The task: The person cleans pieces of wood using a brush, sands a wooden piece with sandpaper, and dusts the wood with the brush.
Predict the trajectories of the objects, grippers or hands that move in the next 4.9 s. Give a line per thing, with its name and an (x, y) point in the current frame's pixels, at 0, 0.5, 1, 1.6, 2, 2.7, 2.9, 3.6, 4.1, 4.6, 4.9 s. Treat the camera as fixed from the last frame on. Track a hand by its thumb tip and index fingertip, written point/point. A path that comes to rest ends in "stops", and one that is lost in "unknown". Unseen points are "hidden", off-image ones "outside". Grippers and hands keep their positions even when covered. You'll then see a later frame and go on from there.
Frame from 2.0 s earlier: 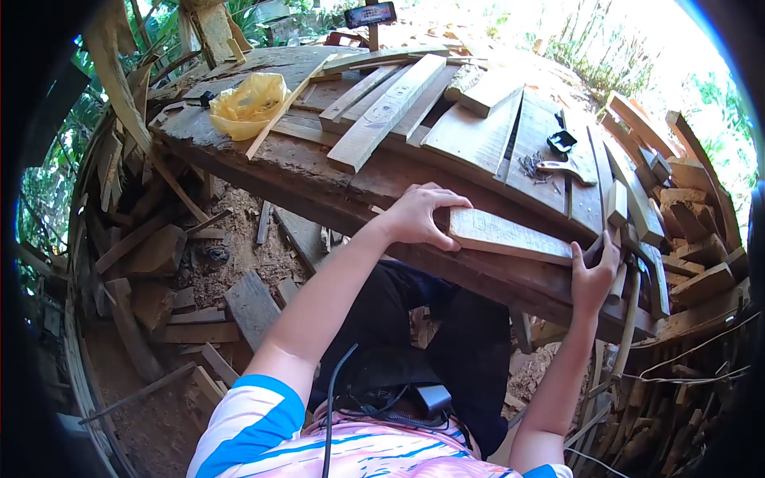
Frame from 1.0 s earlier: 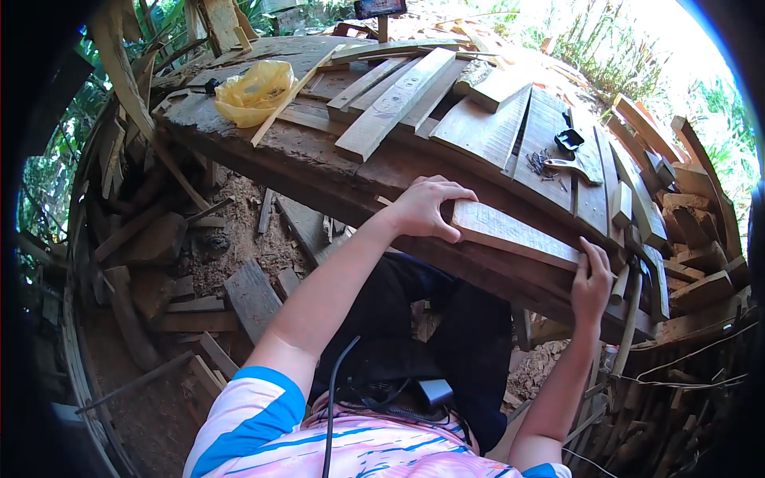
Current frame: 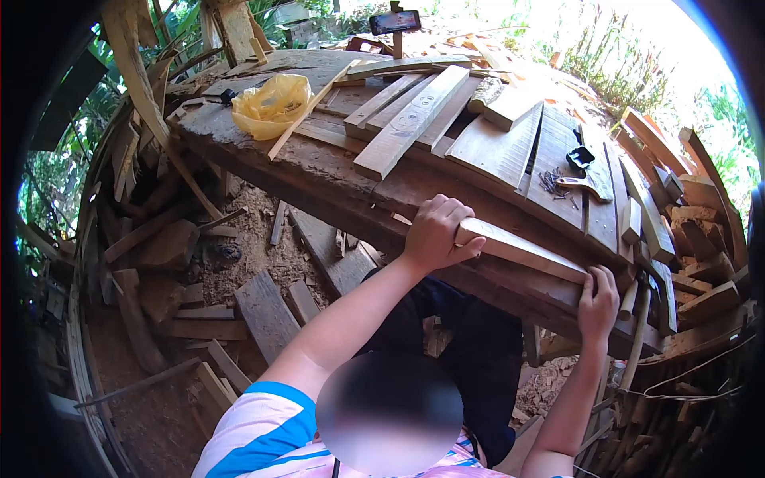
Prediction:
left hand: (482, 239)/(468, 217) (482, 237)/(466, 217) (479, 232)/(463, 214) stops
right hand: (592, 275)/(593, 271) (590, 273)/(589, 269) (590, 276)/(589, 269) (597, 279)/(597, 273) (609, 285)/(611, 280) (606, 282)/(609, 278) (611, 280)/(613, 279) (590, 269)/(590, 266) (588, 267)/(586, 272) (585, 264)/(583, 265) (527, 241)/(526, 247)

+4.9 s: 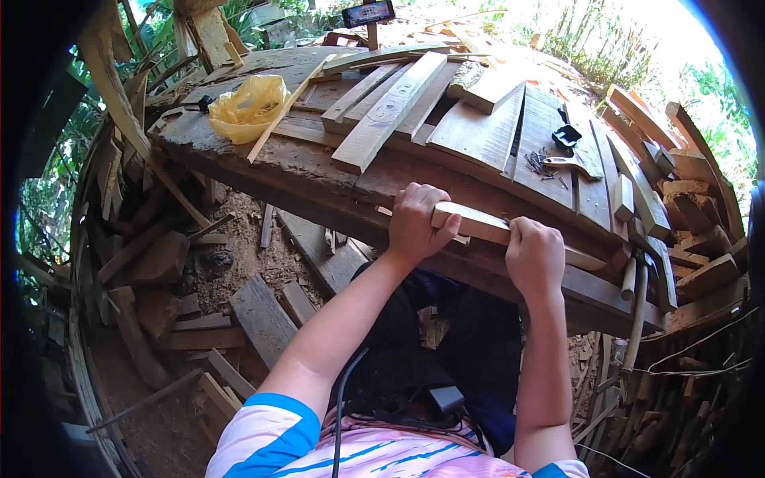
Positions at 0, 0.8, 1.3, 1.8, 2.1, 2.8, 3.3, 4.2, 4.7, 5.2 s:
tapered wooden piece: (504, 232) (511, 234) (522, 232) (515, 228) (499, 228) (510, 226) (517, 225) (520, 227) (517, 227) (511, 228)
small dark sandpaper piece: (509, 223) (522, 231) (467, 223) (450, 226) (504, 209) (477, 214) (455, 217) hidden hidden (430, 235)
left hand: (461, 216)/(447, 200) (468, 234)/(453, 203) (460, 247)/(443, 208) (463, 248)/(441, 206) (463, 249)/(442, 204) (461, 250)/(427, 185) (462, 251)/(424, 186) (464, 251)/(442, 202) (463, 248)/(441, 202) (461, 250)/(435, 192)
right hand: (517, 225)/(516, 231) (531, 229)/(528, 229) (480, 230)/(475, 229) (466, 232)/(462, 224) (513, 219)/(511, 211) (459, 246)/(449, 241) (468, 226)/(459, 218) (481, 240)/(472, 232) (466, 241)/(454, 230) (450, 225)/(446, 218)

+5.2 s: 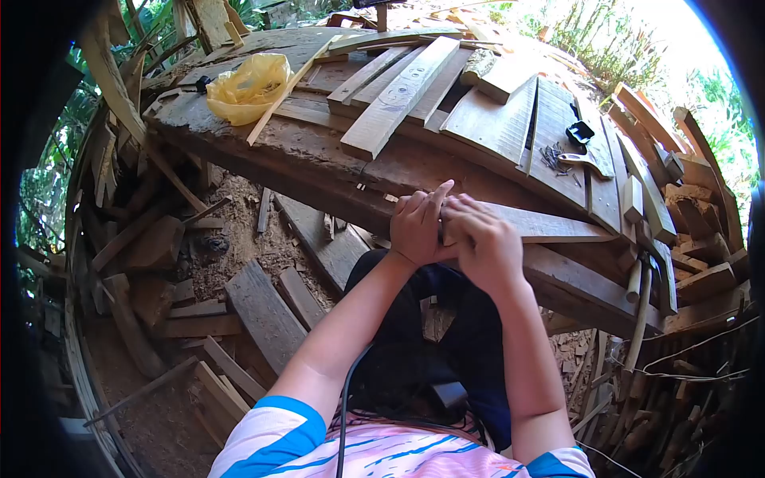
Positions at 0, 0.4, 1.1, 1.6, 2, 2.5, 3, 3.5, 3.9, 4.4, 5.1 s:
small dark sandpaper piece: (443, 228) (442, 228) (542, 207) (562, 217) (586, 225) (568, 225) hidden hidden hidden hidden hidden
right hand: (466, 219)/(461, 211) (455, 220)/(445, 212) (541, 216)/(536, 208) (565, 224)/(559, 216) (584, 230)/(582, 224) (573, 233)/(568, 225) (602, 236)/(602, 232) (597, 240)/(594, 232) (538, 237)/(529, 227) (531, 223)/(522, 214) (464, 226)/(452, 209)

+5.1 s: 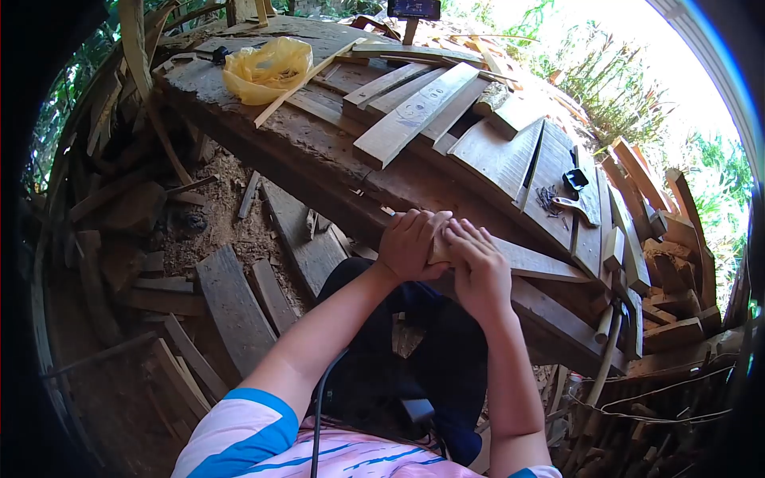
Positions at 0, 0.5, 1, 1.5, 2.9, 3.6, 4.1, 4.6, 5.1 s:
tapered wooden piece: (518, 259) (520, 261) (523, 265) (522, 264) (511, 246) (508, 243) (506, 241) (502, 239) (498, 237)
small dark sandpaper piece: hidden hidden hidden hidden hidden hidden hidden (555, 261) (536, 248)
left hand: (457, 267)/(446, 209) (456, 270)/(447, 207) (455, 275)/(444, 205) (453, 274)/(445, 212) (471, 235)/(451, 206) (460, 226)/(442, 198) (466, 228)/(446, 198) stops
right hand: (458, 249)/(449, 232) (463, 240)/(454, 228) (463, 238)/(454, 229) (473, 253)/(464, 240) (574, 279)/(575, 271) (567, 278)/(565, 272) (562, 268)/(558, 263) (558, 270)/(556, 262) (531, 260)/(527, 252)

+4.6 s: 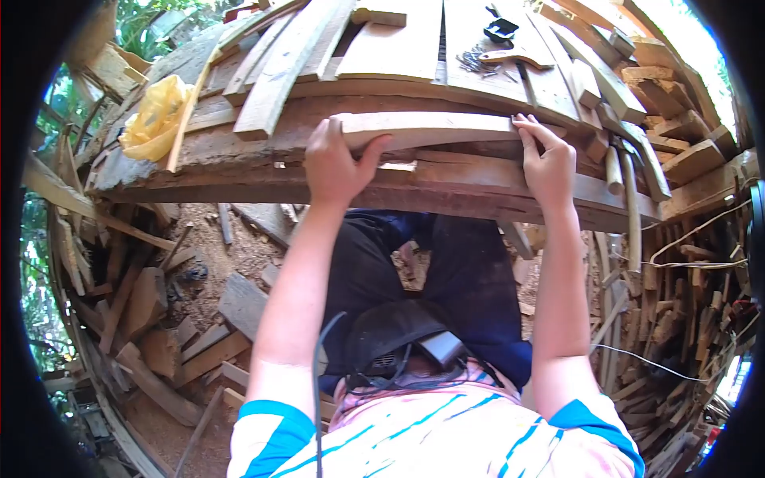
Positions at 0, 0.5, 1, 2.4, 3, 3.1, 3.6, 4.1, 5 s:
tapered wooden piece: (436, 127) (428, 127) (421, 126) (422, 127) (430, 127) (431, 126) (444, 127) stops
small dark sandpaper piece: (515, 122) (480, 117) hidden (473, 115) (496, 114) (500, 114) (515, 119) (483, 112) hidden
left hand: (390, 137)/(349, 126) (390, 140)/(347, 123) (390, 139)/(353, 122) (391, 142)/(351, 127) (390, 141)/(350, 122) (390, 139)/(350, 121) (394, 141)/(353, 128) (388, 138)/(351, 120) (375, 134)/(339, 119)
right hand: (524, 130)/(517, 122) (482, 132)/(472, 127) (442, 130)/(432, 129) (481, 122)/(470, 120) (507, 123)/(498, 118) (508, 123)/(500, 117) (523, 123)/(520, 116) (495, 117)/(492, 112) (520, 126)/(514, 125)

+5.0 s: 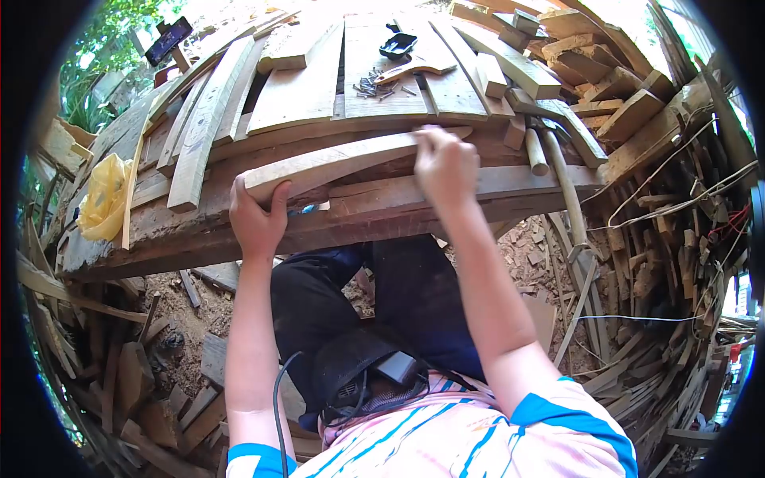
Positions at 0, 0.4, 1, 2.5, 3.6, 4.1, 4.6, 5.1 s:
tapered wooden piece: (347, 158) (349, 155) (329, 163) (340, 161) (328, 168) stops
small dark sandpaper piece: hidden hidden (361, 135) (359, 146) (383, 151) (291, 190) (356, 147) (394, 131)
left hand: (287, 182)/(254, 176) (289, 182)/(255, 174) (262, 179)/(246, 161) (315, 196)/(278, 165) (307, 204)/(260, 163) (297, 199)/(250, 160) (310, 205)/(250, 156) (311, 207)/(234, 161)
right hand: (423, 138)/(418, 138) (476, 132)/(476, 130) (373, 141)/(371, 136) (367, 149)/(364, 147) (391, 157)/(386, 159) (288, 219)/(280, 222) (357, 154)/(353, 150) (402, 135)/(399, 135)

